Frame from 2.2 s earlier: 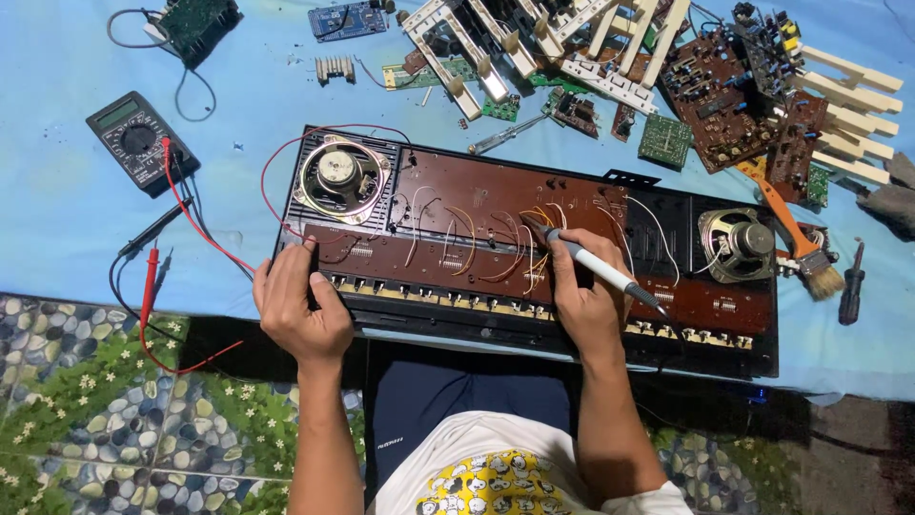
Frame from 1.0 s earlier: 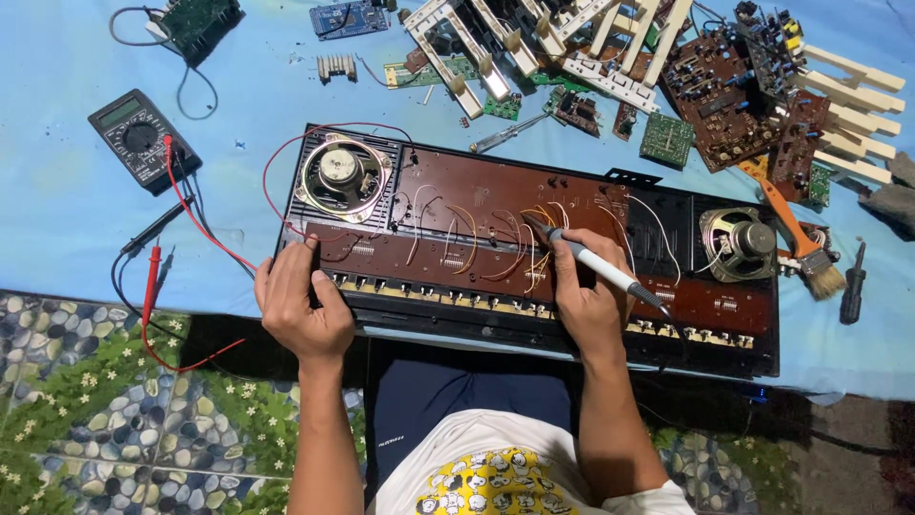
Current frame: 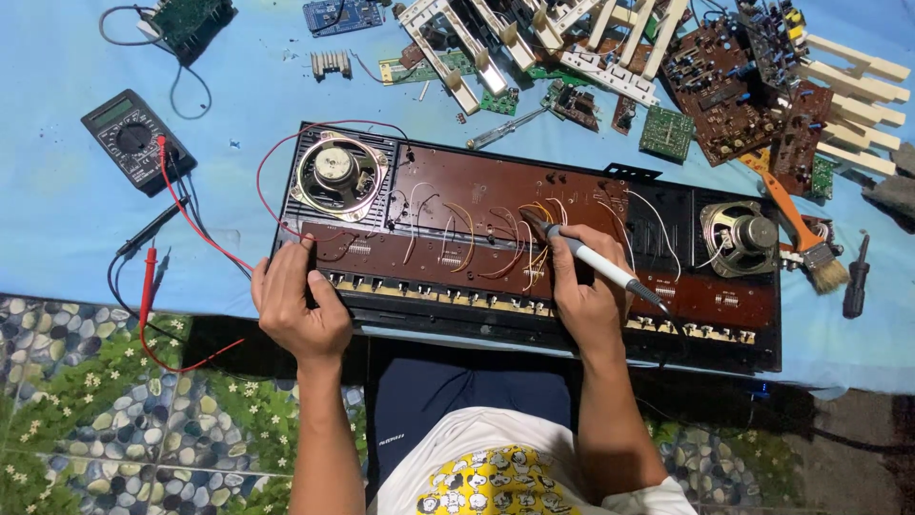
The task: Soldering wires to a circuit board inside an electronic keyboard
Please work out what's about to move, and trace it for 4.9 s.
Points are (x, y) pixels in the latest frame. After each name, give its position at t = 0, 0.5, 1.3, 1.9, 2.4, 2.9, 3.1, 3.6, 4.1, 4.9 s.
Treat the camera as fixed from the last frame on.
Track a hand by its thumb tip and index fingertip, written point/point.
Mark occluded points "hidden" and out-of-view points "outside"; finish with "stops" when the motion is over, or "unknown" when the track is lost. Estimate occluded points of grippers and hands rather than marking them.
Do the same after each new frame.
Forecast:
white and gray soldering iron: (595, 260) (594, 261) (594, 261) (593, 261) (593, 261) (594, 261) (604, 269) (665, 336) (641, 334) (642, 326)
right hand: (552, 236)/(561, 228) (553, 236)/(562, 229) (553, 235)/(560, 229) (553, 236)/(561, 232) (552, 237)/(561, 230) (552, 237)/(561, 230) (563, 240)/(569, 235) (646, 318)/(641, 308) (614, 311)/(608, 305) (592, 300)/(602, 294)

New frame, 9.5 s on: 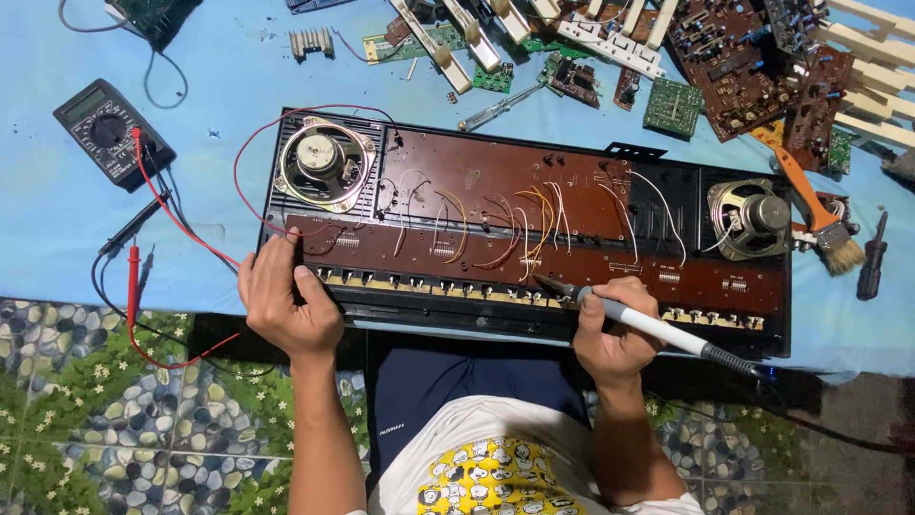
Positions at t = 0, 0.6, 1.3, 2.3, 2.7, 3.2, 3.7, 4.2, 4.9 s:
white and gray soldering iron: (642, 322) (643, 330) (625, 223) (615, 211) (616, 211) (617, 210) (615, 216) (618, 215) (624, 217)
right hand: (591, 290)/(600, 288) (592, 296)/(600, 294) (580, 200)/(585, 197) (572, 191)/(576, 189) (578, 193)/(580, 192) (579, 194)/(582, 192) (579, 200)/(581, 192) (581, 200)/(582, 193) (580, 203)/(584, 199)

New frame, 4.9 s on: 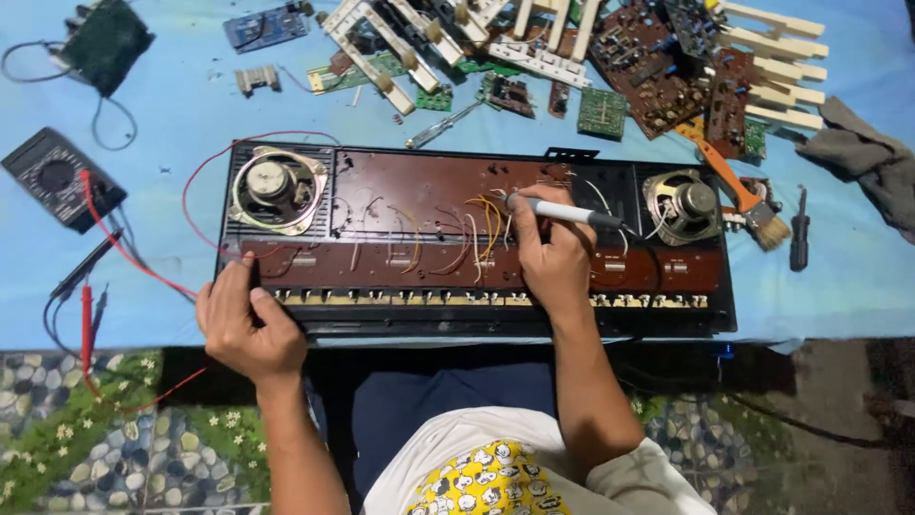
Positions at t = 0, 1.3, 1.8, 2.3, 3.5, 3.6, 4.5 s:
right hand: (516, 201)/(520, 197) (515, 199)/(519, 198) (513, 199)/(517, 197) (512, 199)/(517, 197) (541, 192)/(543, 188) (540, 190)/(542, 187) (528, 195)/(529, 194)

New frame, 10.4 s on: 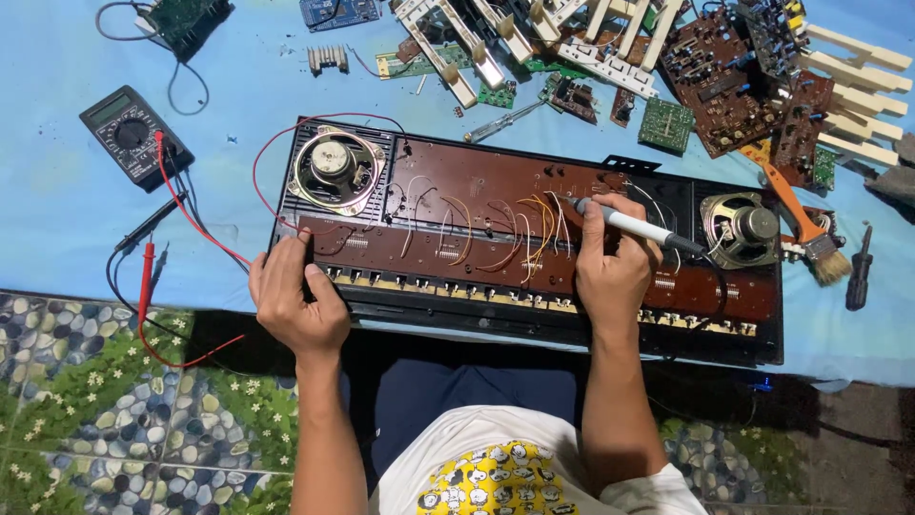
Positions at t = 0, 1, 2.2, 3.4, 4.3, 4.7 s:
white and gray soldering iron: (626, 223) (627, 224) (627, 224) (628, 223) (655, 240) (675, 294)
right hand: (592, 203)/(595, 200) (591, 202)/(597, 199) (593, 203)/(596, 200) (592, 202)/(594, 200) (620, 212)/(621, 206) (644, 265)/(641, 263)

